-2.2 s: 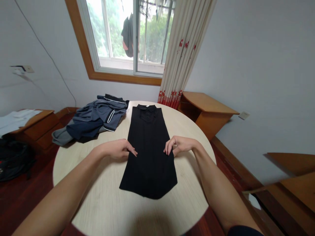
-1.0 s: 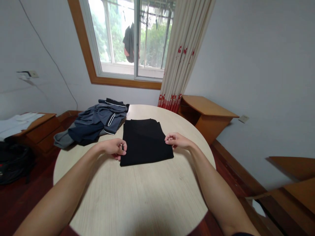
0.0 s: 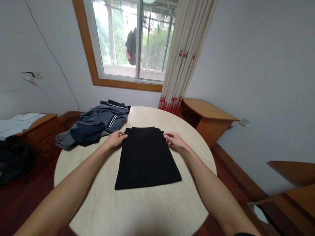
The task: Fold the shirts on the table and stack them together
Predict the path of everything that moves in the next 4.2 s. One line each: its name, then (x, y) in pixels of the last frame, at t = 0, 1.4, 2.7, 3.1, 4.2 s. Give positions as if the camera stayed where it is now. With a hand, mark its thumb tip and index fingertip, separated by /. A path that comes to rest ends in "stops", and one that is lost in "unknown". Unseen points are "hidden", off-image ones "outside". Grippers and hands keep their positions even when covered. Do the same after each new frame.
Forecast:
black shirt: (147, 158) (147, 160) (151, 141) (150, 139) (152, 136)
left hand: (129, 136)/(125, 137) (143, 143)/(143, 135) (134, 137)/(135, 135) (150, 151)/(150, 143) (129, 148)/(137, 146)
right hand: (162, 136)/(162, 136) (150, 142)/(148, 135) (169, 133)/(166, 132) (148, 144)/(147, 137) (170, 146)/(167, 143)

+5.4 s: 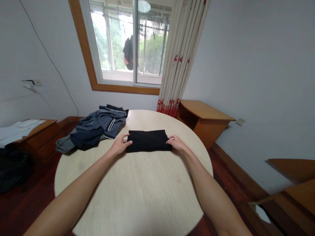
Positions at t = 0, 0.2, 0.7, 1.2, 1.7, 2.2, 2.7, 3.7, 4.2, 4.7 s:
black shirt: (149, 141) (149, 141) (149, 148) (151, 148) (152, 150) (150, 150) (147, 149) (149, 144) (166, 130) (183, 128)
right hand: (166, 143)/(168, 139) (165, 142)/(168, 137) (167, 151)/(168, 145) (174, 155)/(167, 143) (165, 138)/(167, 134) (166, 137)/(166, 134) (149, 147)/(152, 139) (155, 150)/(156, 139) (165, 140)/(169, 132) (171, 132)/(177, 128)

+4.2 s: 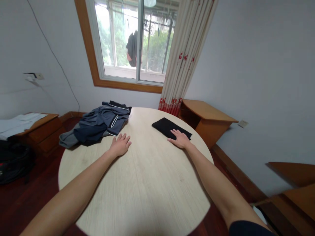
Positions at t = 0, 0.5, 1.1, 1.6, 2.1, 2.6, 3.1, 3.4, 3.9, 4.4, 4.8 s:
black shirt: (170, 129) (187, 127) stops
gray-blue polo shirt with white trim: (105, 119) (105, 119) (105, 119) (105, 119) (109, 119) (121, 134) (121, 135) (120, 136) (123, 139) (143, 136) (137, 140)
left hand: (130, 142)/(130, 137) (130, 142)/(130, 138) (129, 134)/(131, 138) (114, 129)/(113, 127) (130, 133)/(136, 130) (152, 156)/(156, 143) (146, 160)/(147, 142) (150, 159)/(149, 147) (144, 163)/(147, 169) (117, 123)/(112, 125) (105, 123)/(109, 123)
right hand: (168, 139)/(171, 131) (174, 131)/(179, 127) (156, 143)/(157, 137) (158, 144)/(158, 138) (158, 144)/(157, 137) (156, 144)/(154, 134) (155, 146)/(151, 141) (150, 150)/(148, 148) (153, 152)/(149, 147) unknown

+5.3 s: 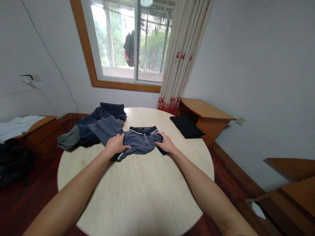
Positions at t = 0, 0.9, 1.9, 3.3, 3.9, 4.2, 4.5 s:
gray-blue polo shirt with white trim: (135, 141) (152, 150) (150, 132) (148, 144) (146, 141) (147, 145) (148, 155)
left hand: (131, 146)/(125, 137) (118, 128)/(119, 128) (132, 149)/(131, 141) (139, 144)/(140, 142) (131, 142)/(128, 135) (133, 147)/(129, 139) (132, 158)/(129, 147)
right hand: (156, 142)/(155, 133) (202, 117)/(202, 113) (170, 139)/(170, 136) (158, 140)/(157, 134) (163, 138)/(165, 133) (165, 139)/(167, 134) (168, 150)/(171, 142)

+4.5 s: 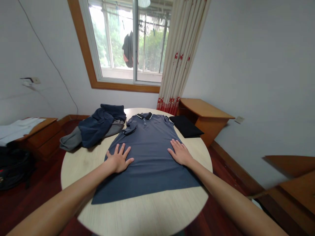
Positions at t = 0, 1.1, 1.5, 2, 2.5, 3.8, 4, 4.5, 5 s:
gray-blue polo shirt with white trim: (148, 155) (147, 163) (144, 157) (145, 156) (147, 159) (148, 163) (148, 162) (147, 165) (147, 166)
left hand: (133, 158)/(130, 148) (122, 129)/(121, 125) (125, 130)/(124, 127) (111, 111)/(110, 112) (107, 115)/(105, 116) unknown
right hand: (168, 149)/(171, 142) (168, 129)/(169, 129) (167, 124)/(168, 121) (176, 117)/(177, 115) (181, 122)/(185, 125) (184, 124)/(186, 121) (163, 127)/(164, 125) (160, 139)/(159, 137) (154, 137)/(155, 133)

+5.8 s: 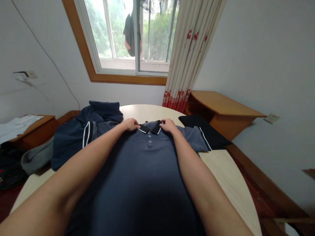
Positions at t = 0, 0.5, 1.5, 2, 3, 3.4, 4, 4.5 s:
gray-blue polo shirt with white trim: (146, 174) (146, 173) (146, 174) (146, 174) (144, 187) (146, 190) (145, 183) (145, 183)
left hand: (139, 126)/(138, 126) (138, 123)/(138, 123) (139, 126)/(137, 120) (144, 132)/(139, 124) (101, 130)/(91, 129) (119, 124)/(113, 125) (126, 133)/(122, 131) (129, 132)/(128, 133)
right hand: (161, 124)/(161, 121) (162, 121)/(161, 119) (164, 122)/(166, 120) (158, 124)/(161, 119) (152, 139)/(154, 131) (159, 146)/(159, 142) stops

